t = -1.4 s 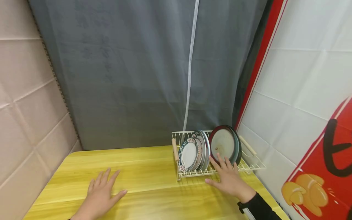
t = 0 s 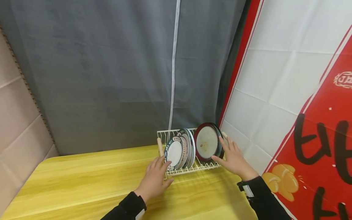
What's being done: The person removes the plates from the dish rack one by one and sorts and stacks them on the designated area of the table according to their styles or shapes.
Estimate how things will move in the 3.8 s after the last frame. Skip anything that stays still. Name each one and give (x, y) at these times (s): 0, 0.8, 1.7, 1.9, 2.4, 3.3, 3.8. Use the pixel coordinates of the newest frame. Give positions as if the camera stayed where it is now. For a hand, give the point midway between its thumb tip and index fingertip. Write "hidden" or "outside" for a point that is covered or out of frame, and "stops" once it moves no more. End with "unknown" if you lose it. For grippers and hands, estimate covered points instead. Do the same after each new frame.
cream plate with dark striped rim: (221, 134) (221, 134) (222, 138) (223, 137) (223, 139) (243, 118) (234, 117)
left hand: (173, 173) (182, 177) stops
right hand: (218, 148) (220, 143) (226, 137) (228, 140) (233, 138) (266, 122) (258, 122)

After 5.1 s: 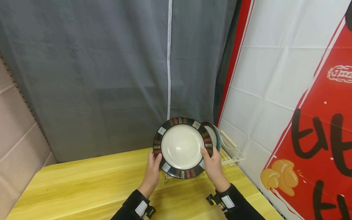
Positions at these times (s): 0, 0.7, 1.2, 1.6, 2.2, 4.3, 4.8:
cream plate with dark striped rim: (183, 147) (164, 159) (156, 164) (142, 169) (100, 172) hidden hidden
left hand: (160, 151) (140, 161) (130, 168) (113, 175) (66, 187) unknown
right hand: (204, 147) (187, 154) (178, 158) (188, 159) (202, 158) (200, 169) (200, 169)

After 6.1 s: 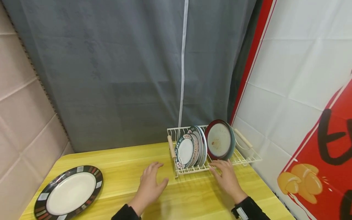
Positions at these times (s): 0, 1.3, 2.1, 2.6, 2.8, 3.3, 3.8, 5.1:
plain blue plate: (233, 142) (233, 142) (233, 142) (227, 140) (223, 141) (221, 140) (235, 128) (211, 141)
left hand: (166, 173) (194, 178) stops
right hand: (212, 169) (221, 154) (237, 134) (230, 139) (231, 139) (233, 137) (251, 130) (230, 143)

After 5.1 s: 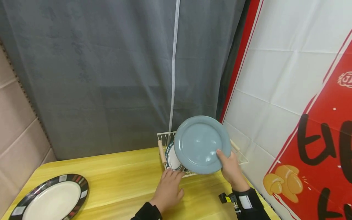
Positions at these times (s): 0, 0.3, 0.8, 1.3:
plain blue plate: (202, 145) (195, 152) (183, 163) (181, 167)
left hand: (185, 183) (171, 172) (158, 156) (158, 163)
right hand: (219, 146) (213, 153) (201, 160) (199, 161)

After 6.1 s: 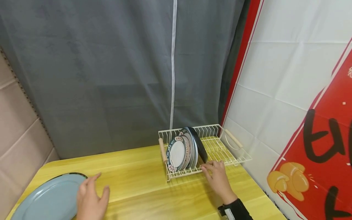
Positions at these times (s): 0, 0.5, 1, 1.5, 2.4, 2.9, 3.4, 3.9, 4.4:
cream plate with dark red rim: (200, 146) (200, 146) (200, 146) (200, 146) (203, 141) (219, 125) (209, 137) (195, 156) (183, 169)
left hand: (103, 182) (160, 175) (180, 180) (183, 182) (183, 184) (183, 183) (183, 179) (170, 161) (162, 162)
right hand: (203, 169) (203, 169) (203, 170) (208, 156) (213, 145) (233, 135) (228, 144) (214, 158) (203, 165)

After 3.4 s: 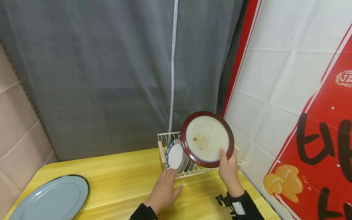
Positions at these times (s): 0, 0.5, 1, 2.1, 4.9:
cream plate with dark red rim: (207, 139) (193, 158) (182, 170) (165, 172) (50, 201)
left hand: (182, 181) (169, 163) (161, 163) (144, 171) unknown
right hand: (225, 145) (212, 159) (201, 166) (194, 170) (201, 171)

